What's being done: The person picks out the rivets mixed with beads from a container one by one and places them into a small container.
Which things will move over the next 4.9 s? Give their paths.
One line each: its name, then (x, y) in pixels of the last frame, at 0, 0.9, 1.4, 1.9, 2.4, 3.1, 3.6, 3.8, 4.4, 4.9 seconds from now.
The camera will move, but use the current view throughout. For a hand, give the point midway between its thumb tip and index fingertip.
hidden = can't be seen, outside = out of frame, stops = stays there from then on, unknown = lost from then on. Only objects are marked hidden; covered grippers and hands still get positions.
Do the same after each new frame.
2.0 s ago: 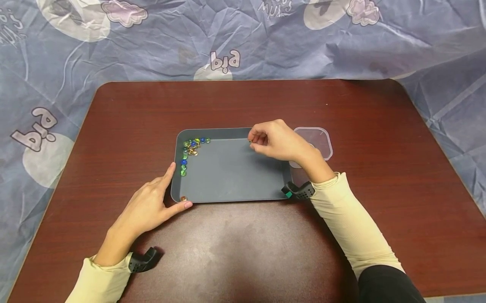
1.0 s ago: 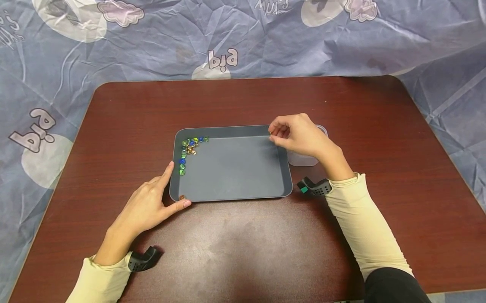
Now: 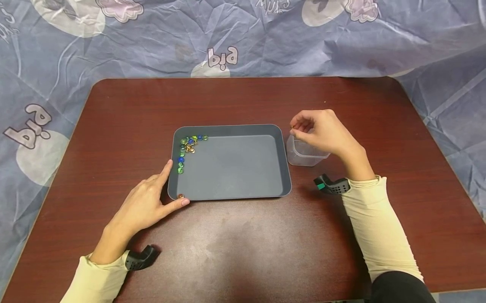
small gold rivet: (292, 129) (304, 128) hidden hidden hidden hidden hidden hidden hidden hidden
right hand: (299, 131) (311, 131) (311, 131) (310, 130) (305, 122) (289, 122) (283, 123) (280, 123) (269, 125) (260, 125)

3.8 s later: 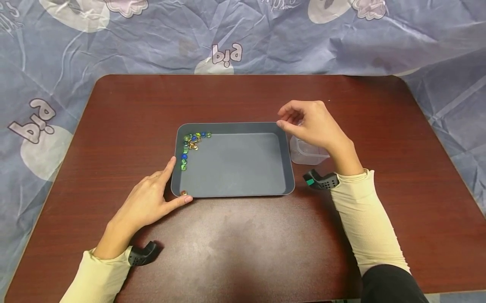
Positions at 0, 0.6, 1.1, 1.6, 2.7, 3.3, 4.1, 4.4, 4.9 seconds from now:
right hand: (285, 121) (274, 123) (264, 122) (255, 122) (237, 123) (231, 122) (220, 125) (215, 126) (205, 136)

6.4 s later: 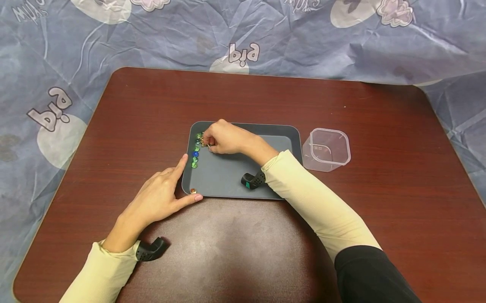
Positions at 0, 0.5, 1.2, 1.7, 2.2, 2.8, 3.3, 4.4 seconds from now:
small gold rivet: (208, 146) (209, 145) (212, 143) (218, 142) (223, 143) (225, 140) (226, 141) (235, 143)
right hand: (213, 148) (215, 146) (219, 143) (224, 142) (229, 142) (231, 140) (230, 140) (240, 142)

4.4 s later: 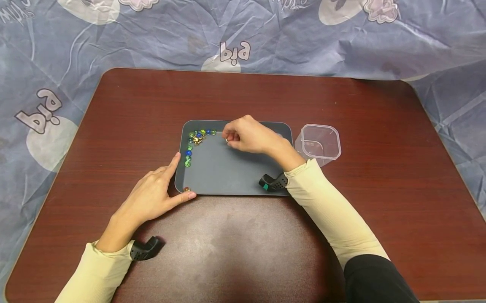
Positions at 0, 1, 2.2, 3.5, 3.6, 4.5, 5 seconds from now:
small gold rivet: (226, 141) (236, 139) (253, 138) (271, 135) (273, 135) (289, 132) (299, 131)
right hand: (232, 140) (241, 140) (260, 138) (277, 137) (279, 136) (296, 134) (306, 134)

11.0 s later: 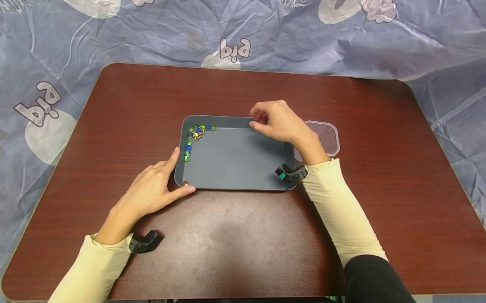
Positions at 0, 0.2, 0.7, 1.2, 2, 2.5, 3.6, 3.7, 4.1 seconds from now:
right hand: (256, 121) (253, 121) (245, 121) (235, 121) (222, 121) (215, 122) (202, 136) stops

